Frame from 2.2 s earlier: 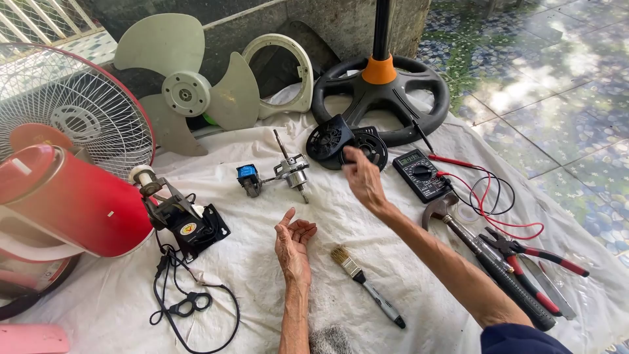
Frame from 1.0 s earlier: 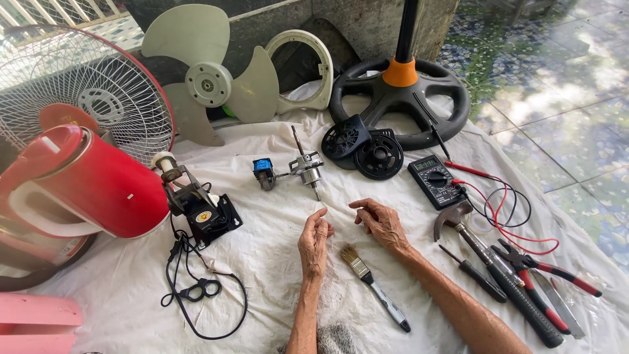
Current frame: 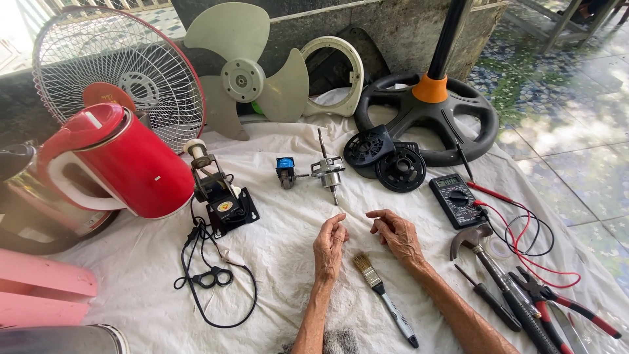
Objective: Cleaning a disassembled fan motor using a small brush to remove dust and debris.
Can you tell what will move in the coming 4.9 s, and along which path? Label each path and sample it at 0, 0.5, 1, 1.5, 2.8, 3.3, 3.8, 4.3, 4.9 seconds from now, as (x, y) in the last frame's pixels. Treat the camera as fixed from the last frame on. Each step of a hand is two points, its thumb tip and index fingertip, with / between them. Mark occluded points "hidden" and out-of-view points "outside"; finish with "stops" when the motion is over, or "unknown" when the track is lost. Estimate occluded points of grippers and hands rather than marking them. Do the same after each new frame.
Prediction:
silver fan motor with shaft: (328, 171) (328, 171) (328, 171) (328, 171) (328, 171) (328, 171) (329, 169) (328, 169) (344, 204)
left hand: (341, 226)/(344, 216) (341, 227)/(344, 217) (341, 226)/(344, 215) (341, 226)/(344, 216) (312, 226)/(310, 212) (311, 224)/(312, 212) (312, 224)/(314, 214) (311, 224)/(316, 215) (310, 221)/(314, 209)
right hand: (377, 221)/(369, 216) (376, 221)/(368, 215) (377, 220)/(367, 216) (376, 220)/(367, 216) (377, 221)/(366, 216) (357, 210)/(351, 204) (332, 194)/(334, 190) (331, 199)/(334, 191) (359, 233)/(358, 229)

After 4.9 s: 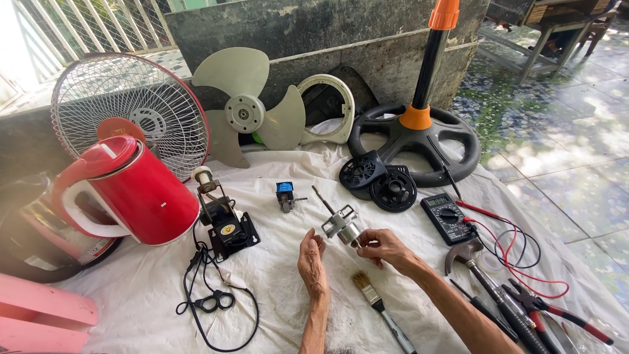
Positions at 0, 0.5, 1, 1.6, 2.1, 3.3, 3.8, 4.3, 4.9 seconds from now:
silver fan motor with shaft: (342, 225) (348, 255) (353, 254) stops
small paintbrush with black and grey handle: (382, 312) (382, 312) (382, 312) (397, 303) (421, 256) (388, 278) stops
left hand: (310, 242)/(313, 231) (325, 242)/(334, 235) (332, 243)/(341, 239) (332, 243)/(340, 238) (330, 242)/(339, 235) (342, 248)/(337, 232) stops
right hand: (357, 253)/(357, 249) (372, 272)/(367, 268) (381, 292)/(381, 286) (415, 316)/(399, 304) (441, 258)/(444, 241) (395, 252)/(391, 242) stops

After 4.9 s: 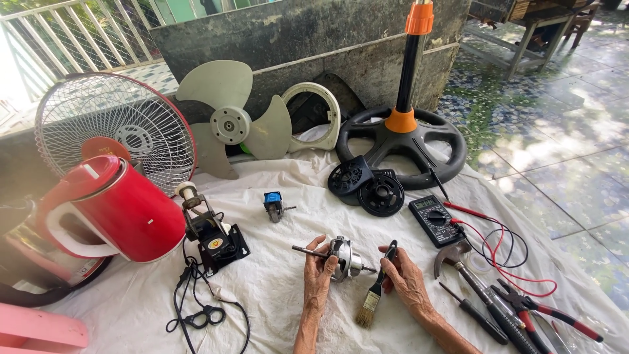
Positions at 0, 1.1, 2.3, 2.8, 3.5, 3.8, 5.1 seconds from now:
left hand: (334, 258)/(325, 238) (337, 260)/(319, 235) (335, 258)/(321, 235) (335, 259)/(320, 235) (357, 276)/(314, 235) (359, 273)/(321, 238) (342, 266)/(326, 238)
right hand: (384, 259)/(380, 250) (382, 259)/(379, 249) (383, 259)/(380, 249) (383, 259)/(380, 249) (382, 258)/(379, 249) (382, 259)/(379, 250) (369, 269)/(378, 271)

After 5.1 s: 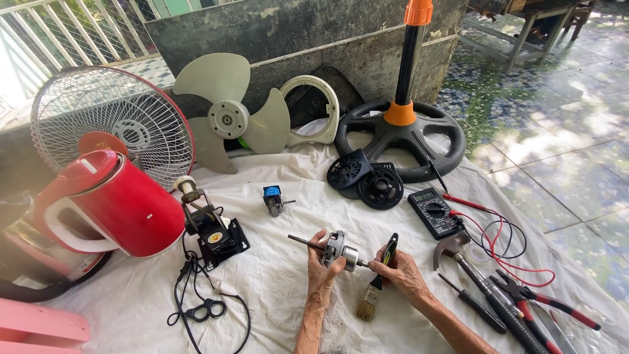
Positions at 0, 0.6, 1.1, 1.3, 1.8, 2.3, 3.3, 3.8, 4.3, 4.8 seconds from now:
right hand: (369, 262)/(377, 264) (366, 262)/(366, 274) (365, 267)/(368, 275) (366, 267)/(367, 274) (384, 246)/(379, 253) (383, 247)/(375, 251) stops

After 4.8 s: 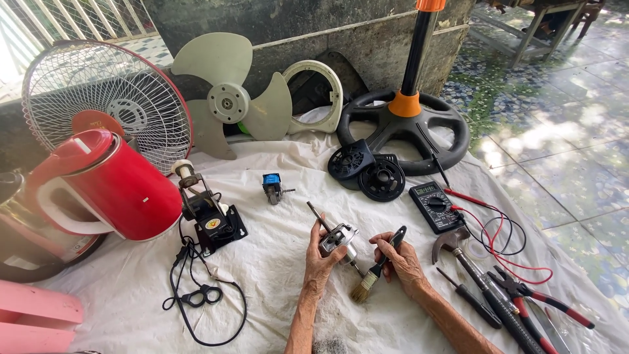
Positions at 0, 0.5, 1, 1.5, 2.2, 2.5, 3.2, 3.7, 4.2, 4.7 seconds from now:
silver fan motor with shaft: (338, 241) (337, 242) (339, 240) (340, 244) (345, 250) (347, 246) (350, 245) (355, 250) (355, 249) (351, 246)
small paintbrush with black and grey handle: (379, 265) (392, 216) (343, 198) (374, 208) (392, 243) (391, 241) (375, 211) (378, 220) (387, 251) (391, 253)
left hand: (344, 246)/(322, 214) (348, 248)/(321, 215) (350, 249)/(322, 216) (350, 259)/(331, 215) (340, 262)/(337, 220) (336, 251)/(331, 217) (334, 242)/(330, 217) (338, 243)/(339, 218) (337, 242)/(338, 221) (335, 241)/(340, 232)
right hand: (379, 240)/(372, 243) (409, 200)/(397, 211) (337, 199)/(338, 194) (370, 185)/(362, 184) (361, 238)/(354, 235) (360, 237)/(362, 227) (363, 192)/(360, 210) (357, 211)/(367, 219) (376, 257)/(381, 255) (373, 252)/(380, 249)

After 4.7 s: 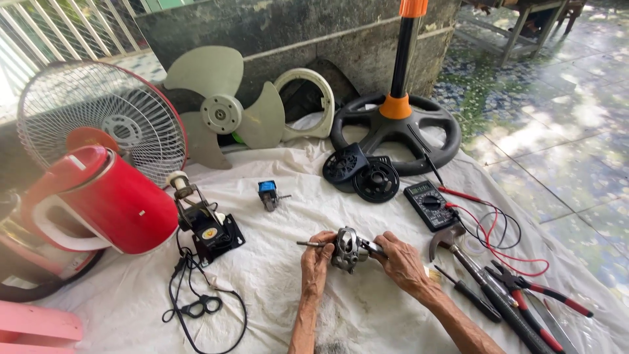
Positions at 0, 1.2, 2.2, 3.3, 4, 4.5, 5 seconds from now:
silver fan motor with shaft: (348, 249) (343, 255) (314, 256) (306, 257) (295, 257) (308, 258) (314, 259)
small paintbrush with black and grey handle: (388, 254) (348, 229) (344, 237) (354, 232) (345, 247) (346, 240) (339, 245)
left hand: (331, 244)/(336, 235) (334, 241)/(340, 235) (286, 243)/(301, 239) (280, 246)/(292, 242) (268, 248)/(288, 242) (282, 244)/(296, 241) (287, 244)/(303, 241)
right hand: (370, 253)/(377, 250) (340, 240)/(345, 236) (337, 239)/(340, 232) (349, 232)/(350, 230) (342, 252)/(337, 254) (338, 239)/(342, 235) (328, 245)/(333, 244)

